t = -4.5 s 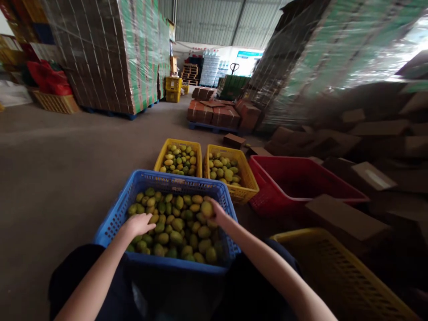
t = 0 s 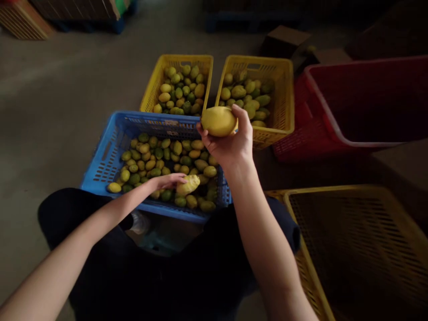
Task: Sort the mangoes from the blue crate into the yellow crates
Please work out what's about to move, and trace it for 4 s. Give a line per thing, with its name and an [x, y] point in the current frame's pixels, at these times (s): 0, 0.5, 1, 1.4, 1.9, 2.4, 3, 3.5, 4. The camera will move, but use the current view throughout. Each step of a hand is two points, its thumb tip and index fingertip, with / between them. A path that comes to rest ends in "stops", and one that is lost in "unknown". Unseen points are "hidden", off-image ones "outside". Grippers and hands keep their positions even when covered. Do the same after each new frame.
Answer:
smooth yellow mango: [219, 121] [180, 159] [188, 172] [175, 179] [176, 168] [183, 170] [182, 176] [181, 193] [179, 176]
bumpy yellow mango: [188, 185] [123, 166] [126, 168] [128, 170] [127, 162] [126, 161] [116, 166] [124, 188] [132, 178]
left hand: [178, 176]/[186, 174] [117, 155]/[131, 149] [118, 158]/[127, 152] [120, 160]/[126, 156] [117, 155]/[129, 144] [116, 156]/[125, 144] [107, 155]/[111, 148] [121, 167]/[118, 177] [125, 165]/[134, 160]
right hand: [231, 105]/[217, 111] [185, 143]/[178, 150] [192, 158]/[176, 168] [177, 161]/[163, 173] [180, 163]/[175, 158] [188, 164]/[180, 154] [184, 165]/[180, 160] [182, 176]/[182, 184] [184, 166]/[177, 162]

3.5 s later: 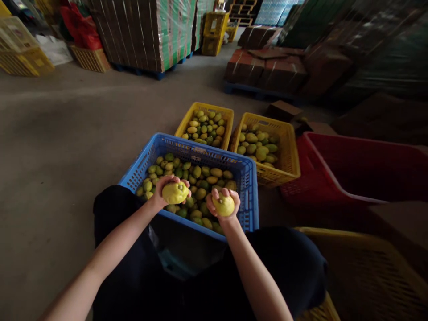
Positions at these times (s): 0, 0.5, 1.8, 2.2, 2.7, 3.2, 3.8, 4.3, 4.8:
smooth yellow mango: [225, 205] [220, 191] [213, 186] [217, 187] [208, 189] [210, 191] [214, 190] stops
bumpy yellow mango: [175, 193] [180, 186] [183, 181] [184, 180] [192, 198] [179, 188] [180, 190] [178, 189] [176, 185]
left hand: [173, 175]/[176, 182] [176, 174]/[185, 172] [177, 170]/[185, 170] [178, 173]/[186, 171] [191, 182]/[192, 187] [178, 177]/[183, 177] [182, 177]/[184, 178] [179, 176]/[183, 175] [173, 176]/[180, 177]
right hand: [229, 191]/[226, 198] [226, 185]/[220, 180] [222, 177]/[212, 181] [223, 178]/[213, 180] [212, 182]/[205, 186] [212, 182]/[207, 181] [217, 181]/[212, 180] stops

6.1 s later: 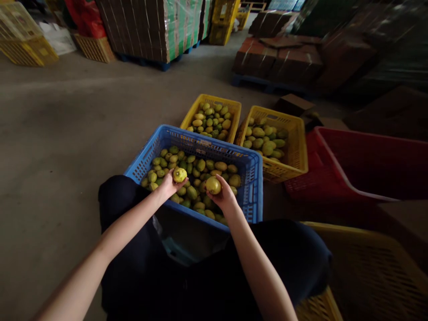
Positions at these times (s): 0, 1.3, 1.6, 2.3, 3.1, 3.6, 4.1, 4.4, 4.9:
smooth yellow mango: [213, 185] hidden [195, 181] [187, 183] [190, 183] [187, 181] stops
bumpy yellow mango: [179, 175] [192, 187] [185, 194] [194, 191] [205, 188] [208, 191] stops
left hand: [174, 169]/[179, 168] [188, 172]/[198, 172] [189, 173]/[199, 175] [183, 170]/[189, 174] [191, 169]/[197, 169] [183, 170]/[192, 173] stops
right hand: [215, 175]/[212, 178] [183, 195]/[195, 175] [177, 201]/[186, 182] unknown

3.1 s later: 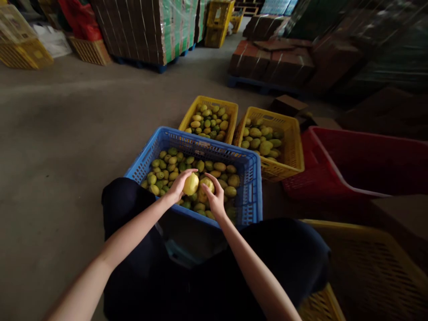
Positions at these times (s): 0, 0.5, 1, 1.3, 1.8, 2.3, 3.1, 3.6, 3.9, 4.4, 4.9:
smooth yellow mango: [191, 185] [187, 182] [187, 182] [187, 182] [187, 182] [187, 180] [189, 187] [184, 177] [180, 173] [180, 175] [178, 177]
bumpy yellow mango: [206, 189] [209, 192] [209, 191] [207, 191] [208, 193] [209, 192] [202, 197] [200, 186] [203, 187] [211, 192] [213, 192]
left hand: [191, 171]/[198, 170] [183, 172]/[193, 174] [184, 174]/[191, 176] [184, 174]/[191, 176] [183, 174]/[191, 177] [183, 174]/[191, 175] [187, 175]/[191, 178] [180, 168]/[186, 169] [174, 163]/[185, 165] [172, 165]/[179, 166] [172, 170]/[181, 167]
right hand: [203, 184]/[204, 175] [211, 180]/[207, 177] [212, 177]/[208, 179] [209, 177]/[205, 180] [210, 181]/[207, 182] [212, 179]/[209, 180] [202, 185]/[197, 190] [201, 181]/[194, 189] [206, 179]/[202, 178] [216, 180]/[208, 182] [218, 182]/[212, 182]

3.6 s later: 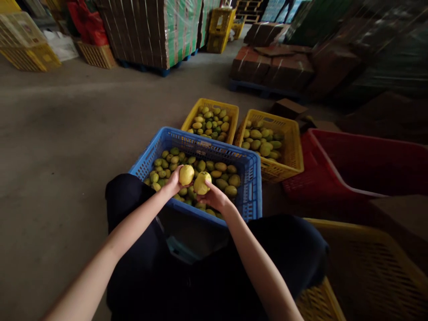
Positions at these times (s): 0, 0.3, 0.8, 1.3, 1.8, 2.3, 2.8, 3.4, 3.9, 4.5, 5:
smooth yellow mango: [187, 175] [183, 170] [182, 172] [181, 174] [185, 170] [181, 165] [181, 165] [177, 164] [180, 169] [186, 179] [185, 169]
bumpy yellow mango: [202, 183] [205, 183] [213, 188] [215, 189] [216, 182] [226, 176] [224, 175] [223, 176] [224, 181] [219, 185] [217, 183]
left hand: [182, 166]/[188, 167] [177, 161]/[187, 162] [175, 163]/[181, 163] [175, 167]/[184, 165] [181, 165]/[190, 162] [178, 155]/[183, 147] [177, 158]/[184, 152] [173, 157]/[179, 153] [178, 160]/[183, 158] [188, 167]/[191, 172] [181, 163]/[187, 160]
right hand: [203, 178]/[196, 185] [207, 176]/[203, 176] [217, 177]/[210, 179] [219, 179]/[213, 179] [223, 173]/[217, 173] [232, 170]/[225, 166] [230, 169]/[223, 166] [231, 170]/[224, 167] [229, 173]/[226, 170] [223, 174]/[220, 175] [220, 178]/[217, 175]

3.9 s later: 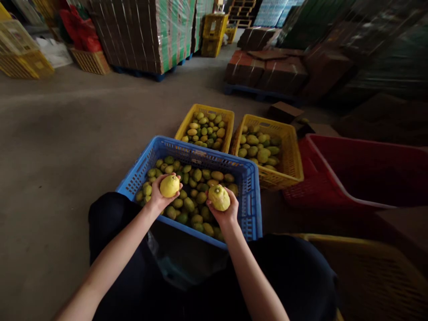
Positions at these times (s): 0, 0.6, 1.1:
smooth yellow mango: [170, 186] [176, 198] [176, 185]
left hand: [168, 176]/[173, 173] [178, 185]/[181, 191] [172, 179]/[178, 174]
right hand: [223, 189]/[220, 186] [217, 191]/[213, 192] [214, 193]/[211, 191]

